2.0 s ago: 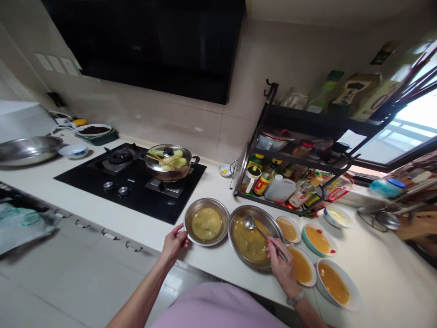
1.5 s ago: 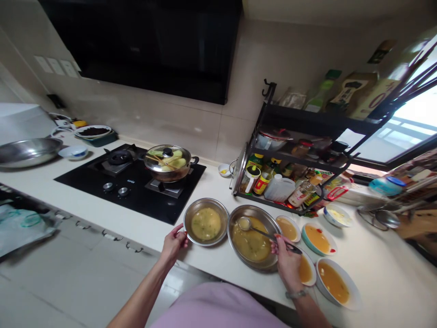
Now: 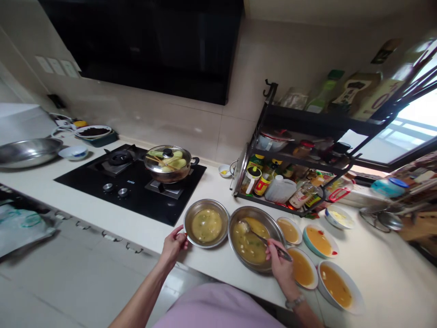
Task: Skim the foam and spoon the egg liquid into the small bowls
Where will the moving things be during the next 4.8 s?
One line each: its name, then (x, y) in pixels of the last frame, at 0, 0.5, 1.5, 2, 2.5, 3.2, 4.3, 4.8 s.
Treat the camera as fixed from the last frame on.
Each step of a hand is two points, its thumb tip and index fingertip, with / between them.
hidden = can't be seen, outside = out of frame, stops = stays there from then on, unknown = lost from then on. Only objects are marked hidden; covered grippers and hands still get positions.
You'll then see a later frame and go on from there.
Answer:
metal ladle with dark handle: (261, 238) (266, 235) (250, 234) (264, 239) (257, 238) (244, 237) hidden (254, 227)
right hand: (270, 242)/(268, 241) (281, 235)/(278, 236) (260, 248)/(253, 240) (275, 241)/(273, 241) unknown

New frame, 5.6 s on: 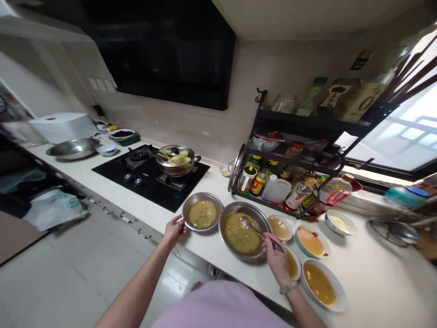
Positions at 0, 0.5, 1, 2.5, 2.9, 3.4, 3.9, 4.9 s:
metal ladle with dark handle: (260, 233) (259, 231) (242, 217) (258, 229) (238, 216) (246, 219) (261, 234) (234, 214)
left hand: (186, 217)/(184, 214) (186, 219)/(183, 214) (187, 218)/(184, 214) (186, 218)/(184, 214) (187, 218)/(184, 215) (186, 220)/(186, 220) (227, 236)/(222, 229) (231, 243)/(229, 230)
right hand: (266, 237)/(264, 234) (270, 231)/(268, 232) (252, 214)/(251, 216) (268, 227)/(267, 228) (245, 216)/(243, 215) (250, 229)/(246, 223) (270, 234)/(268, 234) (241, 215)/(238, 213)

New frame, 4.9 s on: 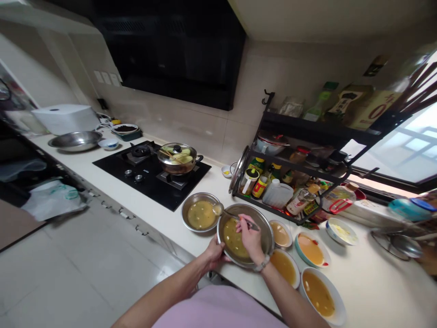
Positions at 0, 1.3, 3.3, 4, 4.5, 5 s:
metal ladle with dark handle: (234, 217) (258, 236) (249, 227) (251, 226) (258, 243) (258, 237)
right hand: (242, 218)/(238, 216) (270, 234)/(267, 234) (260, 226)/(259, 226) (258, 236)/(252, 230) (270, 244)/(267, 243) (271, 236)/(267, 236)

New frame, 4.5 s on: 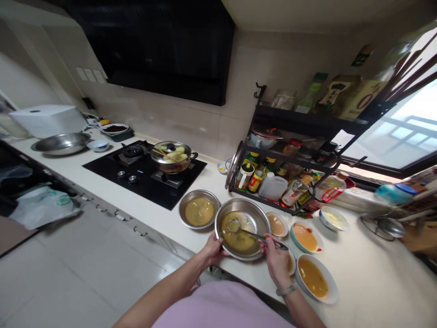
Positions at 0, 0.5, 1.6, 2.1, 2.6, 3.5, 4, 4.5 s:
metal ladle with dark handle: (255, 235) (255, 229) (254, 225) (258, 234) (256, 231) (251, 225) (255, 230) (255, 228)
right hand: (267, 235)/(264, 235) (268, 227)/(264, 227) (259, 233)/(255, 229) (270, 233)/(265, 232) unknown

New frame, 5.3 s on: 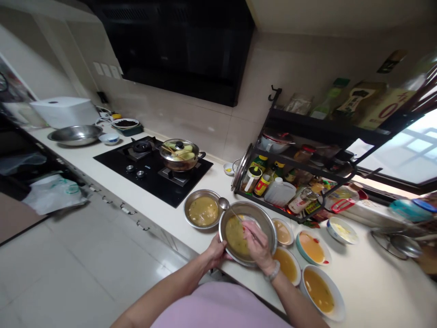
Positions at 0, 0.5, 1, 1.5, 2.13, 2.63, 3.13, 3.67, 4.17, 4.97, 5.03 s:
metal ladle with dark handle: (240, 220) (257, 240) (262, 237) (243, 218) (266, 235) (269, 244) (263, 243) (262, 243) (260, 234) (246, 221) (254, 224)
right hand: (248, 230)/(241, 225) (266, 244)/(263, 242) (275, 238)/(271, 237) (253, 217)/(251, 217) (271, 244)/(265, 237) (274, 258)/(268, 250) (268, 256)/(262, 250) (275, 243)/(270, 242) (273, 232)/(269, 231) (254, 231)/(248, 225) (259, 233)/(254, 227)

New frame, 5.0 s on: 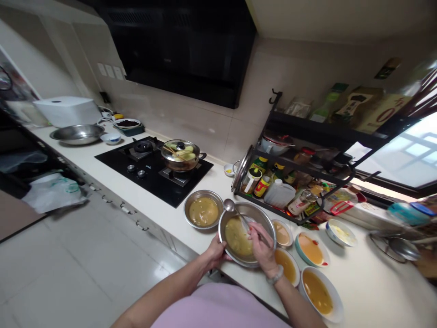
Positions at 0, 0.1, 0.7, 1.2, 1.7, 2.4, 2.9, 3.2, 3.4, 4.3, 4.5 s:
metal ladle with dark handle: (246, 221) (253, 225) (259, 237) (258, 234) (233, 217) (275, 243) (260, 252) (260, 243) (255, 239) (230, 218) (250, 223)
right hand: (254, 232)/(248, 226) (259, 233)/(254, 227) (270, 238)/(266, 237) (271, 234)/(269, 234) (242, 219)/(238, 218) (282, 255)/(279, 250) (271, 252)/(268, 250) (271, 242)/(270, 242) unknown

